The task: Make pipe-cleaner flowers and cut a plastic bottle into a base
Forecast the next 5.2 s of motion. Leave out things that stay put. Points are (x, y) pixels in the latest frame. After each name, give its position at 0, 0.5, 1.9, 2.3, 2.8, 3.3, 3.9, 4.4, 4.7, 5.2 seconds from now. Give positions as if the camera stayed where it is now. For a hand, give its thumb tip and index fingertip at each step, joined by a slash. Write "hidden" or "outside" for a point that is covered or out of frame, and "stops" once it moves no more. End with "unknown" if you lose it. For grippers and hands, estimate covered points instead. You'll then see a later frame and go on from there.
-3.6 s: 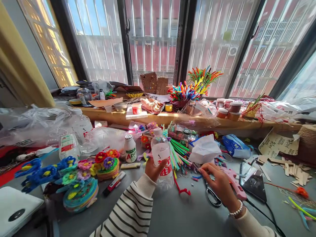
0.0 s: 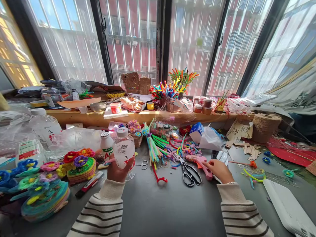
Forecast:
clear plastic bottle with red-lettered label: (124, 151) (124, 152) (129, 150) (129, 148) (145, 156) (146, 159) (143, 164) (143, 159) (144, 156) (133, 153)
left hand: (134, 158)/(122, 150) (135, 158)/(123, 150) (137, 160)/(126, 153) (138, 165)/(127, 156) (148, 179)/(150, 163) (147, 189)/(152, 164) (148, 186)/(150, 164) (149, 181)/(150, 166) (149, 180)/(150, 164) (145, 175)/(147, 162)
right hand: (203, 161)/(209, 169) (213, 162)/(217, 158) (200, 156)/(198, 152) (197, 157)/(196, 152) (150, 188)/(153, 170) (146, 184)/(151, 167) (145, 181)/(153, 162) (145, 177)/(150, 161) (145, 177)/(150, 161) (143, 182)/(151, 162)

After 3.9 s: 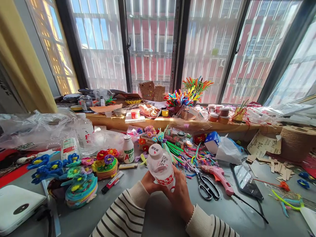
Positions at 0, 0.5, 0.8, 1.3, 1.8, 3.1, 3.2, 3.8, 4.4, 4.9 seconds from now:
clear plastic bottle with red-lettered label: (161, 168) (161, 163) (162, 160) (152, 156) (155, 158) (188, 146) stops
left hand: (166, 190)/(167, 169) (166, 185)/(167, 171) (167, 185)/(167, 169) (163, 178)/(164, 166) (165, 181)/(166, 170) (149, 167)/(147, 176) (149, 168)/(147, 175) (149, 172)/(151, 172) (153, 168)/(158, 164) (159, 163)/(161, 161)
right hand: (163, 185)/(171, 167) (163, 181)/(168, 166) (163, 181)/(167, 165) (160, 186)/(168, 167) (160, 186)/(164, 171) (181, 173)/(182, 166) (181, 172)/(182, 166) stops

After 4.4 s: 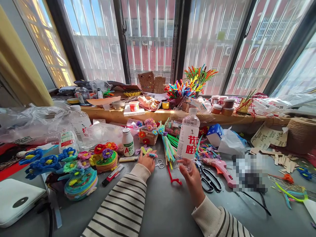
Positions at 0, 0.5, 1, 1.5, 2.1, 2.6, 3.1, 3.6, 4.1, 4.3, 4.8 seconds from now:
left hand: (153, 160)/(159, 157) (160, 156)/(161, 154) (156, 154)/(156, 154) (155, 152)/(155, 153) (160, 156)/(159, 156) (158, 154)/(157, 155) (156, 153)/(155, 152) stops

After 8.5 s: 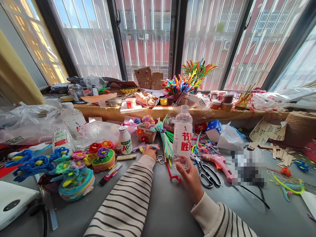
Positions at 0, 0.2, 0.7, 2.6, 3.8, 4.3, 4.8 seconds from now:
left hand: (158, 152)/(156, 151) (156, 152)/(157, 152) (156, 154)/(158, 153) (152, 148)/(151, 148) (154, 148)/(154, 148) (152, 149)/(153, 155) (155, 148)/(155, 150)

